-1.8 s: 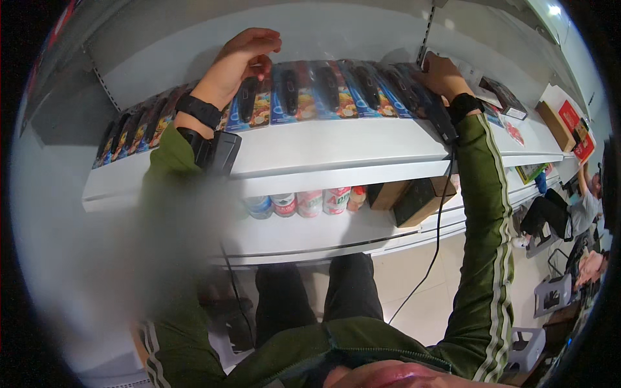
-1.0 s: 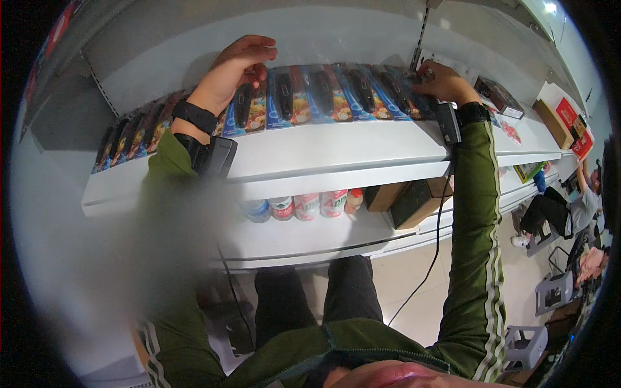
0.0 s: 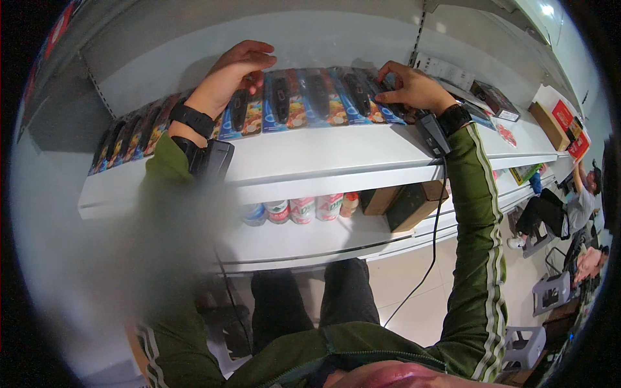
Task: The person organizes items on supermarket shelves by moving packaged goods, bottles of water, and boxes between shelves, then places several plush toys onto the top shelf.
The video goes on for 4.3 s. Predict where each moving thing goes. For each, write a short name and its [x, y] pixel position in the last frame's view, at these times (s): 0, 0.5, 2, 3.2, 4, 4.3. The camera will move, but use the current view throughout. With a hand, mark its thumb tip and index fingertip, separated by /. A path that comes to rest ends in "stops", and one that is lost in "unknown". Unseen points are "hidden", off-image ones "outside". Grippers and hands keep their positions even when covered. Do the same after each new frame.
long blue carded knife pack: [464, 98] [464, 98] [435, 86] [267, 67] [151, 124] [113, 180]
left hand: [270, 57]/[273, 50] [280, 73]/[279, 65] [284, 81]/[281, 77] [270, 72]/[275, 62] [99, 113]/[120, 105] [80, 184]/[88, 181]
right hand: [378, 96]/[383, 77] [387, 94]/[389, 77] [429, 88]/[428, 75] [280, 48]/[266, 36] [312, 16]/outside [300, 25]/[301, 7]

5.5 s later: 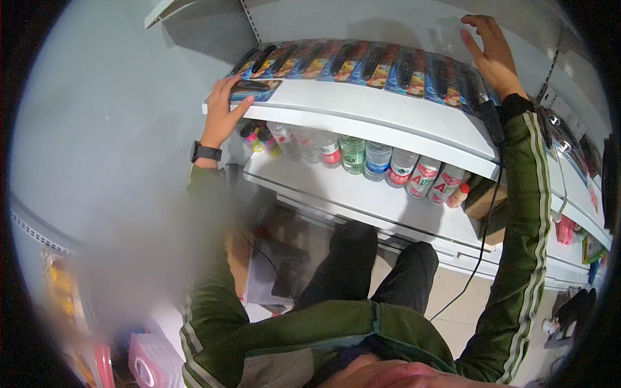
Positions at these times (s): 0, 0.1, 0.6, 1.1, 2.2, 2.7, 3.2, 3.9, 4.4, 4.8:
long blue carded knife pack: [563, 139] [563, 139] [563, 139] [563, 139] [561, 132] [570, 115] [392, 85] [403, 107] [397, 104] [397, 104]
blue carded black peeler pack: [443, 81] [443, 81] [443, 81] [443, 81] [443, 81] [443, 81] [443, 81] [443, 81] [375, 62] [385, 62]
left hand: [251, 97]/[238, 76] [252, 96]/[239, 75] [252, 94]/[239, 74] [301, 114]/[285, 83] [315, 124]/[297, 95] [319, 126]/[303, 94] [314, 125]/[290, 88] [339, 101]/[330, 72] [350, 103]/[344, 75] [369, 102]/[354, 71]
right hand: [464, 32]/[466, 18] [466, 32]/[468, 18] [468, 34]/[472, 25] [477, 36]/[482, 25] [573, 151]/[573, 140] [586, 122]/[581, 105] [418, 89]/[412, 71] [418, 104]/[415, 90] [368, 64]/[368, 50] [381, 61]/[390, 55]

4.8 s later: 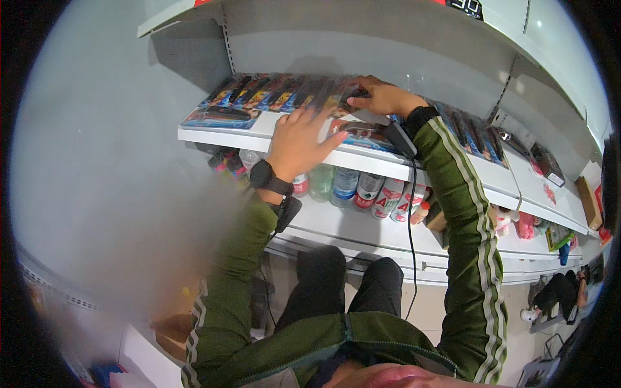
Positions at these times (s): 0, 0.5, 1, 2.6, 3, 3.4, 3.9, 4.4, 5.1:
blue carded black peeler pack: [351, 98] [360, 105] [367, 107] stops
left hand: [341, 135]/[327, 107] [342, 126]/[329, 108] [346, 123]/[335, 112] [355, 140]/[339, 113] [346, 120]/[319, 98] [349, 127]/[321, 119] [351, 128]/[323, 108] [306, 105]/[280, 105] [309, 111]/[293, 107]
right hand: [350, 97]/[356, 92] [359, 94]/[366, 89] [366, 93]/[370, 89] [360, 99]/[365, 91] [359, 93]/[367, 90] [363, 92]/[370, 87] [364, 95]/[370, 89] [364, 95]/[369, 88] [361, 101]/[361, 91]

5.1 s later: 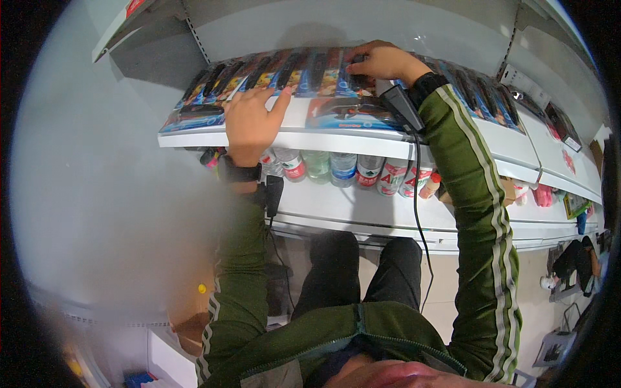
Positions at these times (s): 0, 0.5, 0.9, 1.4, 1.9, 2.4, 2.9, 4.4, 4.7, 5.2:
long blue carded knife pack: [357, 113] [357, 113] [357, 113] [357, 113] [357, 113] [377, 112] [381, 114] [385, 115] stops
blue carded black peeler pack: [358, 74] [359, 73] [392, 73] stops
blue carded black peeler pack: hidden hidden [407, 78] [401, 78] [395, 76] [429, 82] stops
blue carded black peeler pack: hidden hidden hidden hidden hidden [429, 81] [428, 83] [454, 89] stops
blue carded black peeler pack: [486, 98] [486, 98] hidden hidden hidden hidden hidden hidden hidden [473, 93]
left hand: [288, 91]/[271, 88] [299, 105]/[291, 84] [302, 113]/[297, 89] [309, 112]/[299, 83] [371, 126]/[364, 85] [370, 118]/[350, 89] [413, 120]/[390, 99] [412, 115]/[390, 96] [414, 114]/[397, 88] [410, 120]/[396, 96]
right hand: [347, 69]/[347, 58] [349, 68]/[351, 57] [401, 45]/[407, 38] [387, 62]/[399, 52] [386, 55]/[398, 49] [420, 71]/[435, 64] [417, 68]/[429, 62] [446, 69]/[462, 70] [448, 62]/[463, 63] [476, 78]/[485, 82]

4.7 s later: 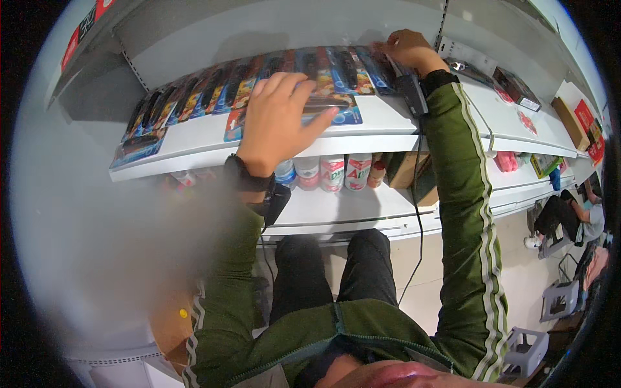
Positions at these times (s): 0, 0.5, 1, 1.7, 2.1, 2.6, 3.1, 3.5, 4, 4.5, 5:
long blue carded knife pack: [295, 114] [293, 114] [295, 113] [293, 113] [294, 113] [295, 114] [287, 118] [228, 135] [209, 129] [203, 128] [207, 125]
left hand: [331, 108]/[312, 85] [329, 114]/[313, 93] [330, 114]/[313, 94] [329, 113]/[312, 94] [331, 113]/[313, 94] [330, 112]/[313, 94] [315, 111]/[304, 94] [246, 125]/[243, 109] [226, 119]/[226, 104] [184, 102]/[179, 96] [166, 117]/[163, 113]
right hand: [376, 46]/[394, 45] [409, 57]/[422, 59] [405, 57]/[421, 59] [382, 59]/[389, 57] [395, 38]/[401, 38] [432, 65]/[444, 60] [435, 45]/[444, 50] [441, 49]/[448, 53] [439, 50]/[447, 54] [437, 49]/[445, 54] [442, 49]/[449, 57]

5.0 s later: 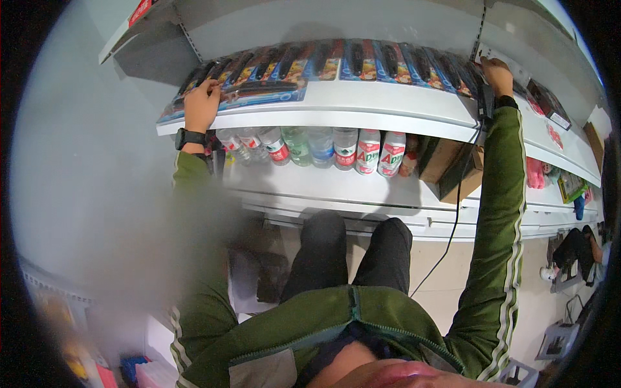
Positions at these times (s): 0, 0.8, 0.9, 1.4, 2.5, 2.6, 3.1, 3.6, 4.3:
long blue carded knife pack: [511, 80] [511, 80] [511, 80] [495, 74] [494, 58] [490, 56] [455, 35] [339, 91] [332, 92]
right hand: [478, 55]/[485, 63] [494, 59]/[502, 64] [498, 62]/[509, 66] [502, 75]/[500, 63] [501, 63]/[502, 55] [496, 54]/[495, 47] [474, 35]/[469, 26] [372, 87]/[366, 73] [345, 86]/[339, 70]

